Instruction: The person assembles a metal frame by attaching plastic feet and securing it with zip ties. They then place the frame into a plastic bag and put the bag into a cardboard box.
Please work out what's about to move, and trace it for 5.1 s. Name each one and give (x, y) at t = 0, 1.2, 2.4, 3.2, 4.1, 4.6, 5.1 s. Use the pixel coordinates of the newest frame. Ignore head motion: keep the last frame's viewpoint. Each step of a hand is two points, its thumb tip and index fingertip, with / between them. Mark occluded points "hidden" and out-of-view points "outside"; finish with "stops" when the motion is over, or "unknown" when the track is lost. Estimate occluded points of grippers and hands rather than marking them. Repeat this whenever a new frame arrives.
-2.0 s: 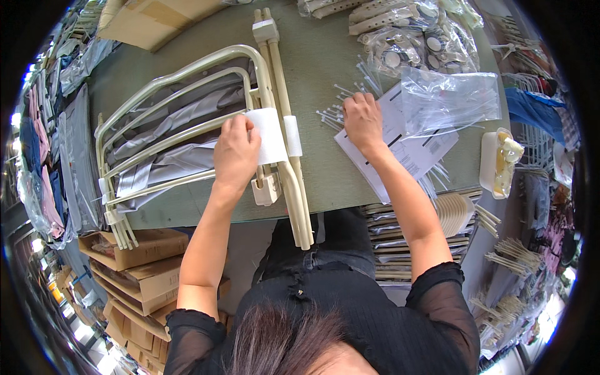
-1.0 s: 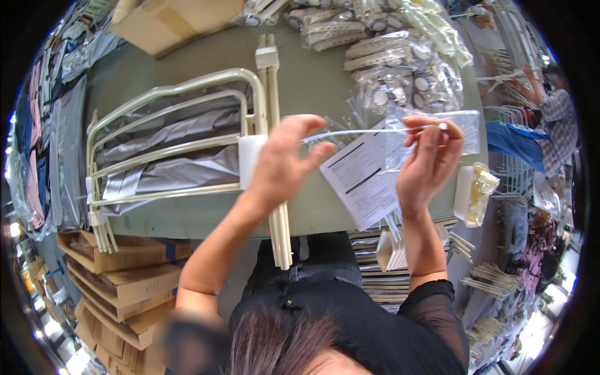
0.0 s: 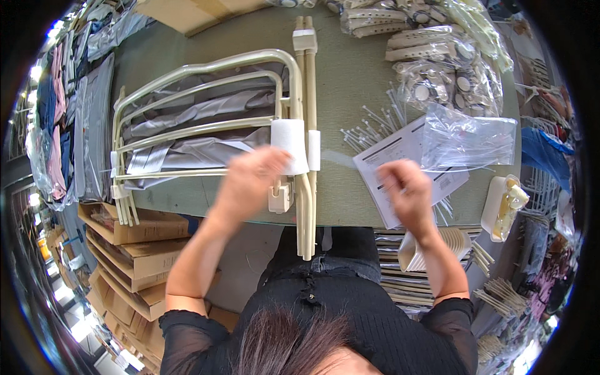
folded cream metal frame with grey fabric: (211, 131) (215, 121) (217, 118) (214, 127) stops
white zip tie: (337, 159) (360, 183) (344, 192) (321, 152) (308, 150) (307, 153) (308, 155)
left hand: (278, 162)/(285, 157) (284, 151)/(290, 150) (285, 144)/(288, 141) (256, 166)/(252, 165) (297, 149)/(294, 148) stops
right hand: (383, 174)/(385, 174) (323, 155)/(312, 152) (316, 157)/(301, 150) (333, 158)/(332, 157) (317, 154)/(314, 152) (314, 154)/(311, 152) (313, 154)/(309, 152)

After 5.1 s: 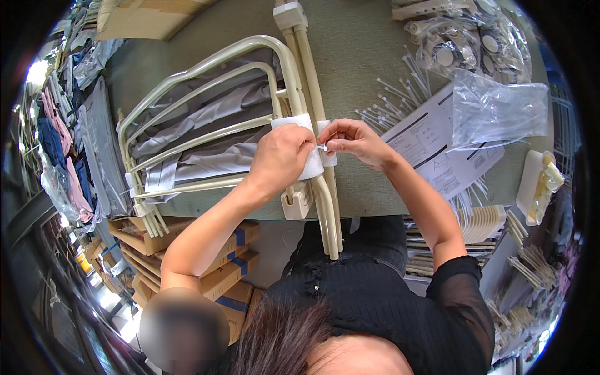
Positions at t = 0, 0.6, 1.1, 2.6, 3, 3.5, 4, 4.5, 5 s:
folded cream metal frame with grey fabric: (214, 136) (214, 136) (214, 136) (214, 136) (214, 136) (214, 136) (214, 136) (214, 136) (189, 147)
white zip tie: (321, 147) (322, 148) (324, 147) (323, 149) (324, 149) (311, 148) (305, 151) (313, 140) (272, 153)
left hand: (311, 144)/(308, 145) (309, 145)/(307, 142) (309, 145)/(308, 141) (303, 148)/(304, 145) (313, 150)/(305, 148) (311, 146)/(304, 148) (309, 123)/(290, 146) (312, 146)/(306, 152) (203, 173)/(215, 180)
right hand: (326, 145)/(321, 143) (325, 150)/(321, 146) (329, 147)/(326, 146) (312, 146)/(312, 141) (308, 142)/(310, 138) (310, 142)/(319, 138) (307, 137)/(313, 136) (308, 139)/(316, 136) (306, 193)/(330, 141)

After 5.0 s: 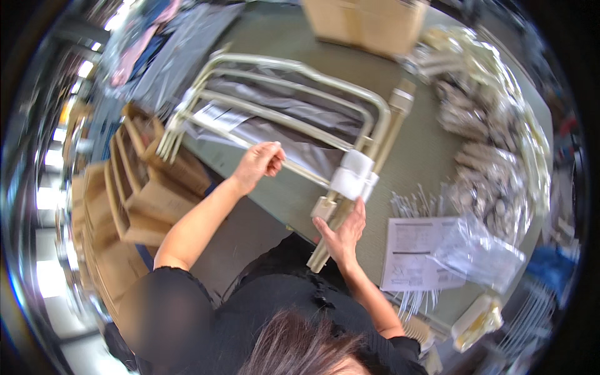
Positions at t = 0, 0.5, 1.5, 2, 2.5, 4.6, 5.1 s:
folded cream metal frame with grey fabric: (286, 122) (263, 125) (251, 149) (254, 146) (235, 145) (207, 128) (207, 128)
grey folded fabric pad with logo: (183, 61) (183, 61) (183, 61) (183, 61) (183, 61) (178, 88) (202, 104)
left hand: (274, 146)/(275, 158) (176, 153)/(173, 151) (194, 261)/(196, 257) (221, 256)/(231, 251) (237, 261)/(245, 253) (117, 129)/(121, 121) (106, 137)/(116, 132)
right hand: (321, 219)/(363, 198) (397, 241)/(428, 209) (397, 153)/(401, 128) (340, 194)/(347, 171) (359, 262)/(391, 254) (143, 121)/(138, 124) (164, 143)/(166, 138)

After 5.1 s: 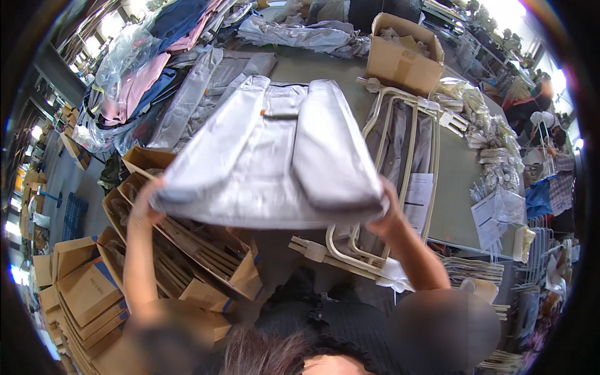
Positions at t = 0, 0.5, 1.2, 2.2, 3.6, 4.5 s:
grey folded fabric pad with logo: (274, 150) (345, 163) (382, 189) (395, 187) hidden (389, 216)
large clear plastic bag: hidden hidden hidden hidden (295, 188) (332, 284)
left hand: (158, 179)/(170, 172) (189, 191)/(202, 178) (289, 215)/(291, 208) (388, 253)/(404, 226) (322, 313)/(312, 310) (332, 301)/(320, 294)
right hand: (374, 178)/(354, 175) (436, 227)/(427, 222) (424, 265)/(427, 261) (447, 285)/(454, 273) (296, 209)/(298, 201) (350, 324)/(354, 321)

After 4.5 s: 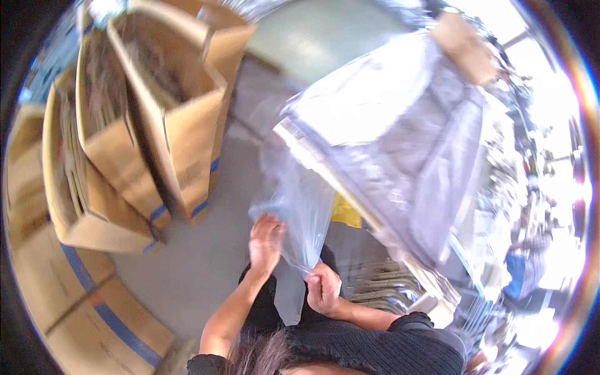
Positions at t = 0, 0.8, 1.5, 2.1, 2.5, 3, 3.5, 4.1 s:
large clear plastic bag: (295, 206) (361, 324) (458, 135) (431, 154) (446, 142) (462, 104) (524, 45) (471, 79)
left hand: (284, 234)/(272, 217) (265, 247)/(253, 230) (329, 52)/(326, 55) (308, 149)/(308, 158) (338, 108)/(337, 115) (339, 20)/(336, 29) unknown
right hand: (302, 274)/(310, 271) (445, 350)/(443, 352) (474, 266)/(473, 265) (405, 292)/(403, 289) (450, 267)/(440, 268) (493, 273)/(490, 268) unknown

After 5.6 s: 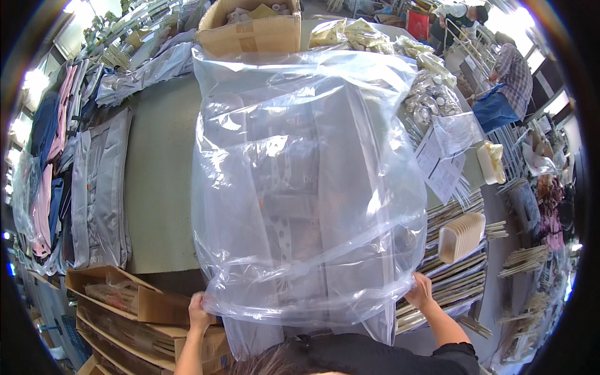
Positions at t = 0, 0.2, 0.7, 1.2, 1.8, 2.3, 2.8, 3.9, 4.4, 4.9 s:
folded cream metal frame with grey fabric: (407, 331) (407, 331) (407, 331) (407, 331) (363, 320) (356, 314) (402, 218) stops
grey folded fabric pad with logo: (295, 216) (295, 216) (295, 216) (295, 216) (299, 219) (299, 219) (304, 203) stops
large clear plastic bag: (305, 183) (303, 180) (307, 224) (320, 234) (319, 223) (319, 224) (328, 217) (388, 187) (419, 246) (359, 193)
cream plastic tray with bagged parts: (491, 162) (491, 162) (491, 162) (491, 162) (491, 162) (491, 162) (491, 162) (456, 315) (402, 240) (397, 116)
left hand: (209, 293)/(205, 291) (207, 266)/(201, 258) (204, 308)/(201, 307) (226, 311)/(235, 305) (187, 282)/(199, 275) (207, 280)/(218, 272) (175, 288)/(174, 286) (370, 235)/(356, 232) (419, 316)/(414, 307) (377, 317)/(377, 308)
right hand: (404, 281)/(406, 273) (402, 248)/(406, 241) (433, 257)/(434, 253) (429, 272)/(424, 269) (400, 285)/(400, 280) (423, 305)/(419, 307) (428, 308)/(428, 301) (440, 279)/(430, 280) (381, 244)/(374, 241) (416, 292)/(405, 287)

